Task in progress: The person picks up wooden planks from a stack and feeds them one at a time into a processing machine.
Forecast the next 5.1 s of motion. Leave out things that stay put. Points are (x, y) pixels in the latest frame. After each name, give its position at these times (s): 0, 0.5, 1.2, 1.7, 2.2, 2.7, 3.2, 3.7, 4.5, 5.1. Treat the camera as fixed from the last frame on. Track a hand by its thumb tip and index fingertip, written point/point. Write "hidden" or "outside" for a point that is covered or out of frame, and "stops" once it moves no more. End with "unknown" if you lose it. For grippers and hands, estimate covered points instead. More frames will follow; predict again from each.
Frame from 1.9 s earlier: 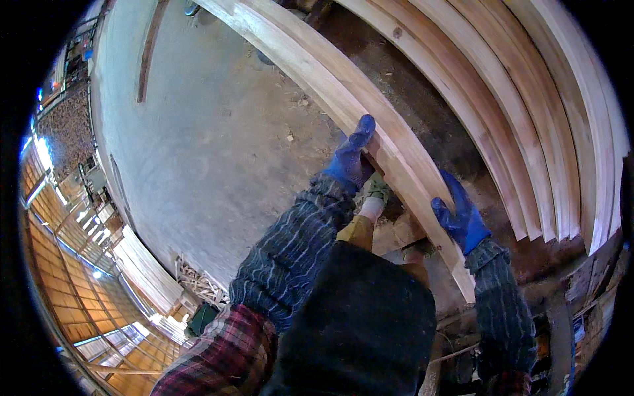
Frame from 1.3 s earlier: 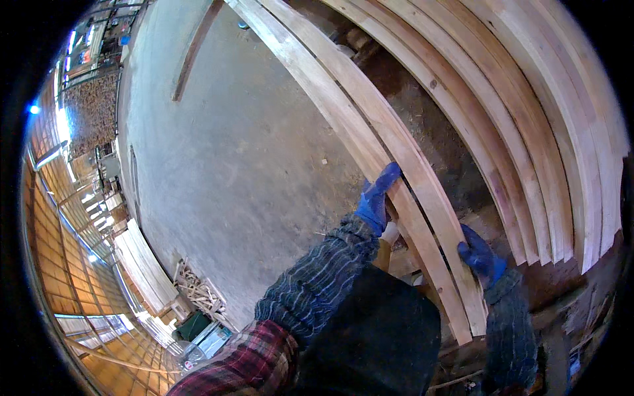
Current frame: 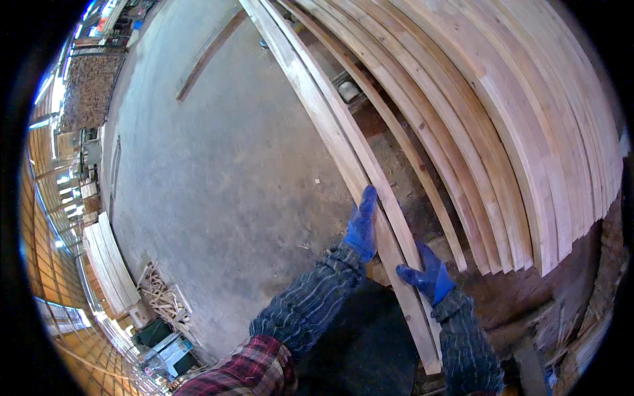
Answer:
bundle of long pale wooden planks: (322, 111) (270, 81) (288, 82) (344, 164) (414, 395) outside (417, 315) (378, 236) (389, 266) (416, 296)
left hand: (372, 191)/(386, 192) (378, 255)/(382, 243) (418, 385)/(444, 347) (321, 229)/(326, 100) (327, 233)/(379, 219) (339, 288)/(411, 248) (343, 252)/(335, 239) (380, 244)/(389, 242) (407, 292)/(395, 284) (420, 281)/(394, 272)
right hand: (400, 268)/(412, 242) (375, 363)/(417, 311) (393, 367)/(457, 280) outside outside outside outside (423, 355)/(438, 329) (445, 390)/(466, 373) (458, 390)/(481, 374)

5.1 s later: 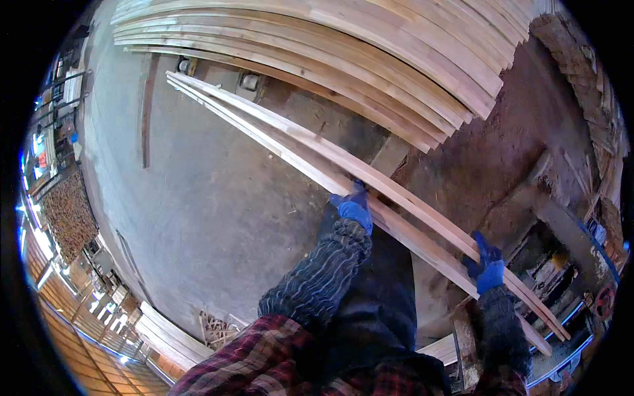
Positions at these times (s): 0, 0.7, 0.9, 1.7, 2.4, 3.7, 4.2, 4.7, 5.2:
bundle of long pale wooden planks: (362, 190) (366, 190) (360, 194) (463, 261) (514, 386) outside outside (535, 377) (561, 356)
left hand: (357, 177)/(340, 183) (359, 195)/(367, 196) (355, 216)/(353, 184) (265, 150)/(279, 136) (404, 282)/(456, 268) (517, 321)/(535, 284) (551, 341)/(559, 248) (317, 252)/(258, 202) (298, 171)/(281, 151)
right hand: (468, 259)/(479, 234) (464, 273)/(467, 242) (464, 276)/(468, 245) (459, 289)/(467, 256) (507, 341)/(528, 333) (487, 346)/(508, 324) outside (508, 315)/(511, 305) (474, 252)/(475, 233)

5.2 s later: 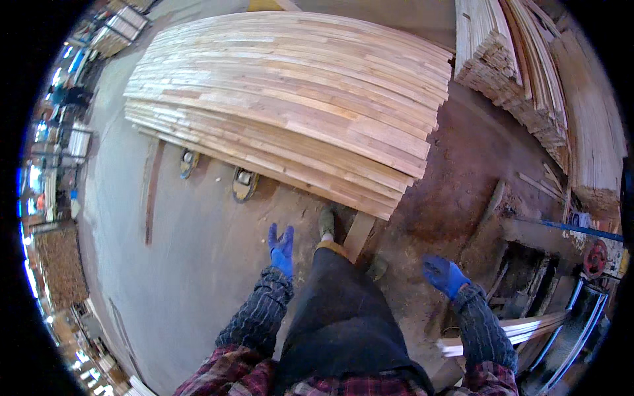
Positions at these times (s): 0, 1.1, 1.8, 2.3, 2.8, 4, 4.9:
bundle of long pale wooden planks: (253, 127) (289, 129) (235, 155) (220, 155) (328, 259) (450, 320) (456, 345)
left hand: (287, 237)/(274, 226) (288, 121)/(299, 127) (312, 199)/(321, 201) (266, 209)/(277, 172) (253, 228)/(266, 206) (267, 262)/(274, 223) (287, 300)/(291, 267)
right hand: (424, 273)/(423, 261) (438, 181)/(435, 184) (321, 183)/(329, 160) (374, 269)/(376, 233) (417, 333)/(426, 298) (479, 323)/(487, 305) (448, 344)/(457, 321)

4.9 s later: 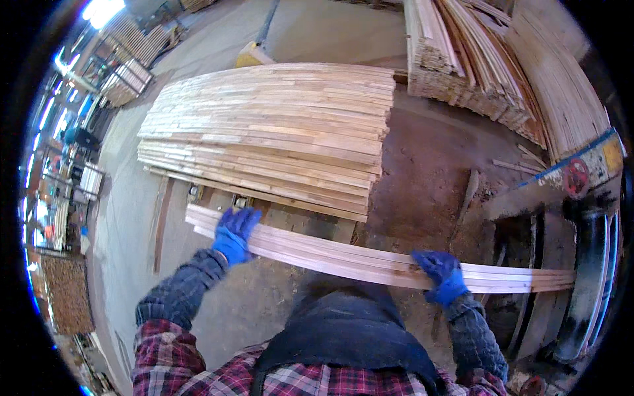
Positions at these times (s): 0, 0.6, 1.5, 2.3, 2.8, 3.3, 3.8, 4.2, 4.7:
bundle of long pale wooden planks: (416, 272) (491, 279) (522, 258) hidden hidden hidden hidden hidden hidden
bundle of long pale wooden planks: (253, 147) (253, 147) (253, 147) (272, 147) (265, 148) (219, 153) (242, 156) (312, 207) (413, 245)
left hand: (259, 252)/(258, 214) (315, 278)/(330, 235) (300, 194)/(305, 196) (271, 144)/(282, 151) (268, 148)/(278, 154) (295, 193)/(302, 194) (241, 187)/(256, 165) (254, 208)/(262, 188) (338, 248)/(353, 205)
right hand: (423, 293)/(416, 255) (386, 293)/(380, 253) (381, 186)/(387, 185) (395, 163)/(396, 171) (379, 153)/(391, 156) (251, 180)/(254, 174) (369, 225)/(374, 199) (408, 270)/(405, 237) (460, 281)/(475, 247)

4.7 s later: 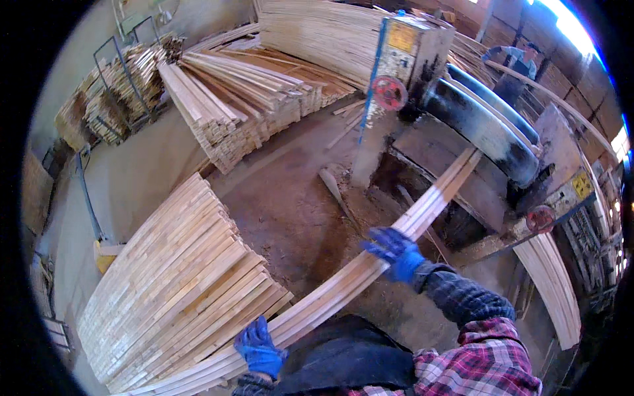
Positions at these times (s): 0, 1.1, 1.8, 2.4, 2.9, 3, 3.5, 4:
bundle of long pale wooden planks: (317, 305) (371, 267) (332, 318) (377, 265) (382, 200) (382, 200) hidden hidden
bundle of long pale wooden planks: hidden hidden (164, 326) (164, 326) (164, 326) (164, 326) (181, 299) (165, 298)
left hand: (288, 349)/(260, 318) (278, 368)/(247, 341) outside/(235, 373) (296, 367)/(276, 341) (297, 308)/(288, 286) (268, 302)/(264, 289) (182, 302)/(191, 302) (176, 309)/(189, 308)
right hand: (385, 270)/(363, 245) (332, 311)/(302, 301) (383, 283)/(348, 268) (372, 299)/(338, 284) (301, 269)/(289, 251) (292, 270)/(285, 254) (268, 255)/(269, 247) (253, 237)/(260, 239)

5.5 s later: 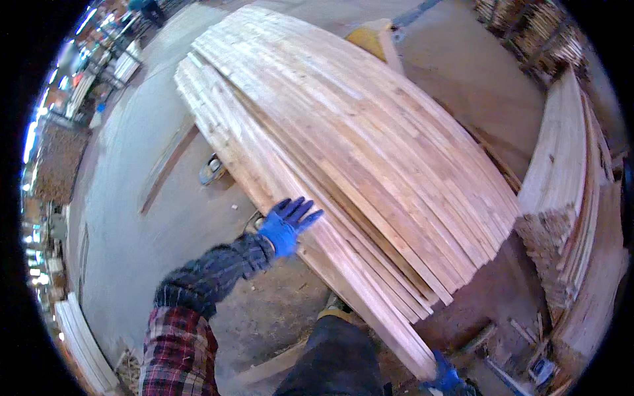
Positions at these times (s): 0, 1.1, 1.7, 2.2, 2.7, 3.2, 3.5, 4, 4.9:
bundle of long pale wooden planks: (292, 210) outside outside outside outside outside outside hidden hidden
bundle of long pale wooden planks: hidden hidden hidden hidden hidden hidden (287, 234) (287, 234) (367, 223)
left hand: (300, 244)/(320, 212) outside (276, 391)/(306, 389) outside (271, 388)/(296, 380) outside outside outside (345, 212)/(345, 208)
right hand: (416, 385)/(434, 352) outside outside outside outside outside outside outside (457, 289)/(453, 289)

